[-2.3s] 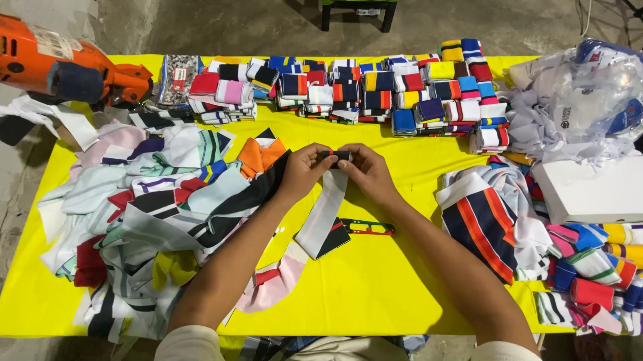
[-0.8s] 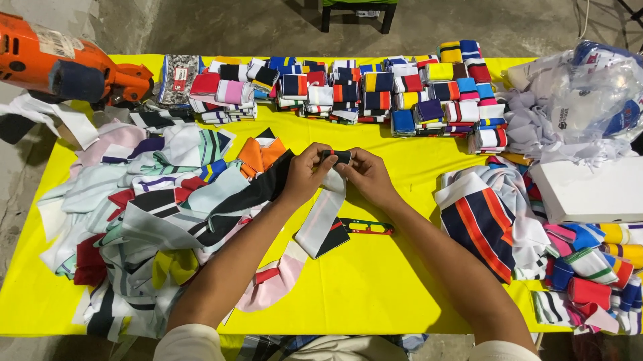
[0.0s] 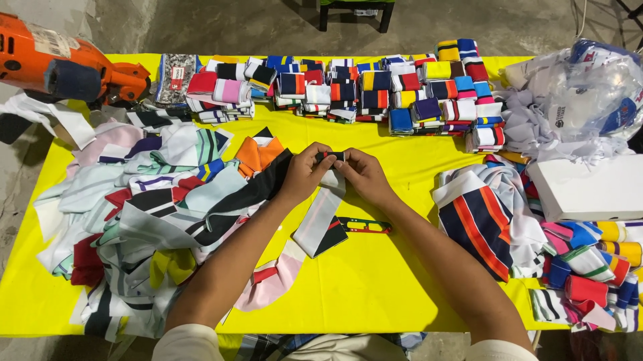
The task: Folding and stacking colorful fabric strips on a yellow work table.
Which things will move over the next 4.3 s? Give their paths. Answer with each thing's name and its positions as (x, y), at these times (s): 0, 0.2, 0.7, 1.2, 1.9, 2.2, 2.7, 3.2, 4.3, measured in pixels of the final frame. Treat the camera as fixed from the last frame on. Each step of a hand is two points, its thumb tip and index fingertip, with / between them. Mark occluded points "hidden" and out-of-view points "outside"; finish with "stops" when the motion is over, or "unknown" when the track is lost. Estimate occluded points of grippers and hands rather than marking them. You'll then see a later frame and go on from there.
right hand: (338, 164)/(332, 164) (341, 159)/(334, 164) (342, 160)/(337, 155) (343, 160)/(338, 150) (338, 164)/(335, 155) (342, 160)/(343, 145) (338, 163)/(333, 159) (341, 158)/(339, 150) (346, 155)/(346, 131)

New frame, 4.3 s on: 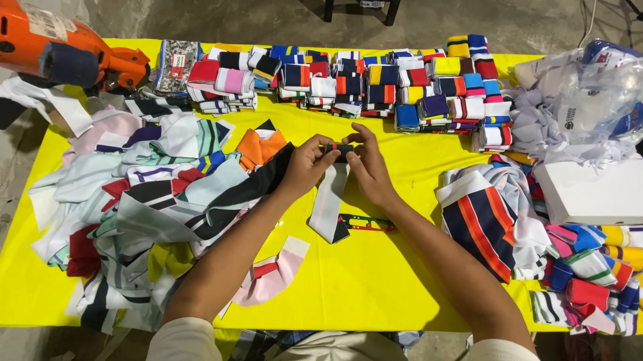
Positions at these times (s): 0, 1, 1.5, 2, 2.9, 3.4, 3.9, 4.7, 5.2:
right hand: (351, 151)/(352, 126) (349, 153)/(344, 144) (350, 154)/(346, 147) (345, 157)/(345, 133) (348, 152)/(345, 144) (346, 153)/(344, 145) (342, 160)/(342, 151) (346, 153)/(343, 144) (351, 155)/(346, 146)

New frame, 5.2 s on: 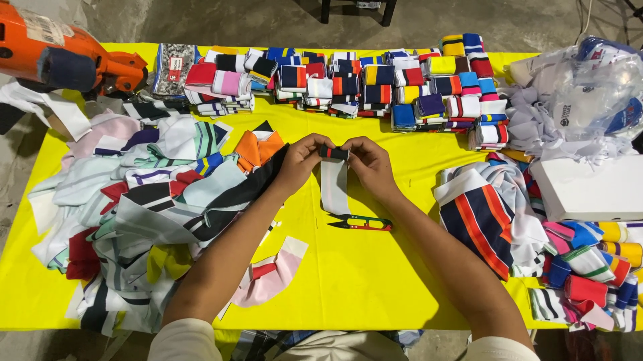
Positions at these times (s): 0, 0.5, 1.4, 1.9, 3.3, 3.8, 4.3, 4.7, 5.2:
black and white fabric strip with red stripe: (334, 176) (334, 180) (340, 164) (310, 154) (336, 158) stops
left hand: (324, 152)/(333, 145) (335, 150)/(338, 142) (346, 157)/(346, 150) (295, 122)/(298, 121) (328, 150)/(333, 140) (325, 147)/(331, 144) (326, 150)/(335, 148) (330, 154)/(339, 151) (331, 156)/(333, 146)
right hand: (348, 156)/(342, 147) (339, 159)/(339, 151) (338, 164)/(351, 124) (312, 193)/(304, 192) (353, 148)/(345, 137) (345, 150)/(344, 130) (341, 154)/(334, 140) (338, 158)/(331, 144) (343, 161)/(338, 151)

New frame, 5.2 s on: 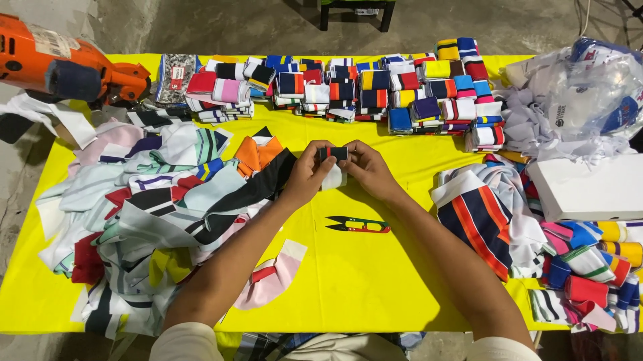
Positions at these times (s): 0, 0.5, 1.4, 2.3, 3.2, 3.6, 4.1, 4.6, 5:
right hand: (340, 163)/(336, 154) (344, 160)/(339, 149) (336, 166)/(337, 136) (352, 151)/(343, 147) (339, 162)/(335, 155) (344, 157)/(339, 153) stops

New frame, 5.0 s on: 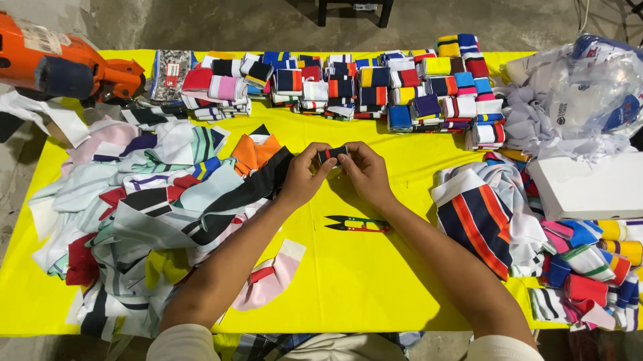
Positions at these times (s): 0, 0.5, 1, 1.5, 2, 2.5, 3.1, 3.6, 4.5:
black and white fabric strip with red stripe: (333, 154) (333, 154) (334, 154) (362, 142) (491, 124) (488, 126) (485, 128) (487, 136) (487, 136)
mint fabric with green and black stripes: (187, 144) (187, 144) (187, 144) (187, 144) (187, 144) (187, 144) (187, 144) (187, 144) (149, 157)
left hand: (332, 158)/(331, 151) (328, 155)/(330, 152) (330, 152)/(332, 149) (327, 153)/(329, 150) (330, 156)/(331, 151) (329, 156)/(331, 151) (330, 156)/(330, 150) (272, 171)/(270, 149) (159, 97)/(154, 90)
right hand: (342, 157)/(338, 150) (344, 157)/(340, 149) (341, 159)/(338, 149) (373, 137)/(370, 130) (503, 115)/(505, 116) (497, 119)/(499, 116) (490, 126)/(489, 125) (498, 105)/(506, 98) (479, 125)/(490, 97)

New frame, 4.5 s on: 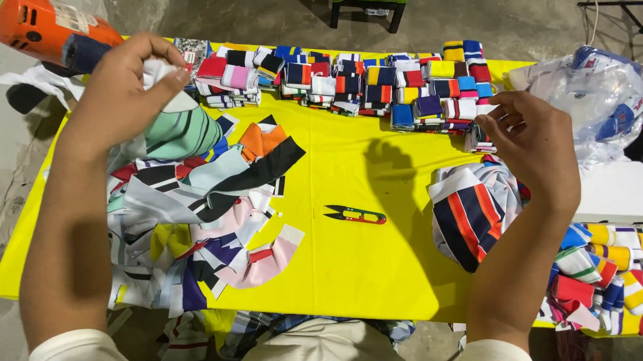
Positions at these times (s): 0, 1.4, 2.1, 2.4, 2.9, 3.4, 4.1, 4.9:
dark green fabric strip: hidden hidden hidden hidden (207, 186) (190, 136) (310, 165) (408, 122)
mint fabric with green and black stripes: (173, 125) (168, 147) stops
purple and white fabric strip: hidden (137, 87) (169, 106) (194, 112) hidden hidden hidden hidden
gray and black fabric strip: (206, 193) (206, 193) (206, 193) (201, 188) (173, 157) (167, 149) (142, 118) (142, 118)
left hand: (185, 73)/(180, 67) (111, 71)/(100, 71) (161, 114)/(138, 88) (198, 170)/(204, 161) (173, 179)/(165, 145) (164, 148)/(162, 124) (312, 161)/(306, 155) (234, 159)/(225, 158)
right hand: (479, 121)/(492, 96) (459, 130)/(466, 113) (434, 155)/(437, 122) (427, 155)/(430, 124) (428, 159)/(431, 124) (424, 162)/(425, 128) (316, 200)/(313, 176) (641, 89)/(615, 117)

